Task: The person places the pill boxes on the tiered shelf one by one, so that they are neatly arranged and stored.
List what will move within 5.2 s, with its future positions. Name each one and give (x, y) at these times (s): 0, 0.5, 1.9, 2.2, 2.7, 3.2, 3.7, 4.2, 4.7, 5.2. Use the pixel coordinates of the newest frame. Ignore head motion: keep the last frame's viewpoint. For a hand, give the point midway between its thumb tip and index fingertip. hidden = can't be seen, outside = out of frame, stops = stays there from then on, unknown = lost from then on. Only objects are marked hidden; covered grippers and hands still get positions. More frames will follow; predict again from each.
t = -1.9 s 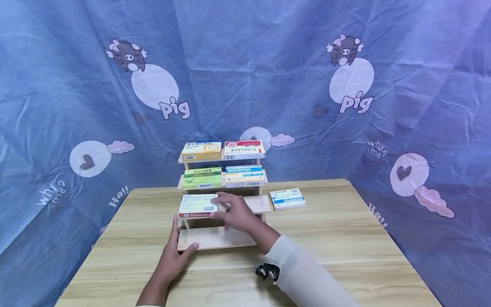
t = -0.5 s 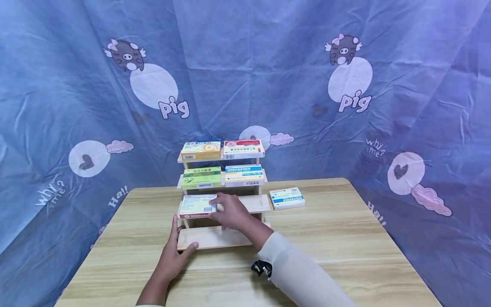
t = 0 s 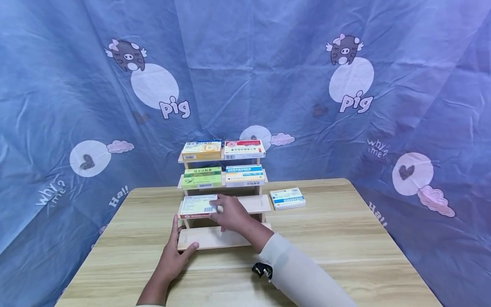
right hand: (215, 211) (214, 211) (239, 228) (249, 224) (272, 209) (282, 203) (290, 197) (298, 197) (301, 199) (301, 201)

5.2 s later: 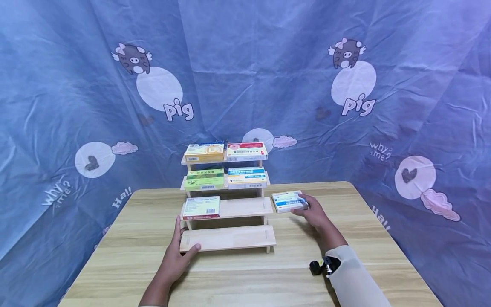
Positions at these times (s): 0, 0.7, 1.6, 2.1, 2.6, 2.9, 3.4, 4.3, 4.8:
white pill box with blue stripe: (290, 201) (290, 201) (290, 202) (291, 202) (292, 200) (293, 198) (295, 195) (298, 189) (301, 191)
right hand: (303, 203) (304, 205) (303, 205) (305, 205) (307, 203) (308, 202) (311, 201) (312, 195) (317, 196)

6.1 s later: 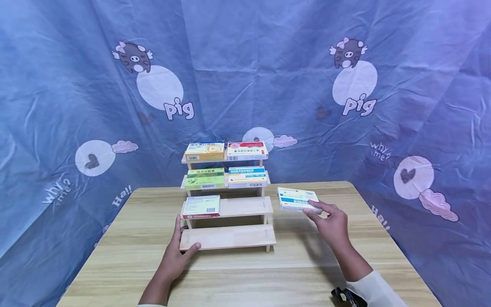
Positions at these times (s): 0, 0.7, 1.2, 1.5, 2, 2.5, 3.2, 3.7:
white pill box with blue stripe: (298, 200) (289, 204) (274, 206) (266, 206) (256, 208) (249, 207) stops
right hand: (316, 207) (306, 211) (291, 213) (283, 214) (272, 215) (264, 214) stops

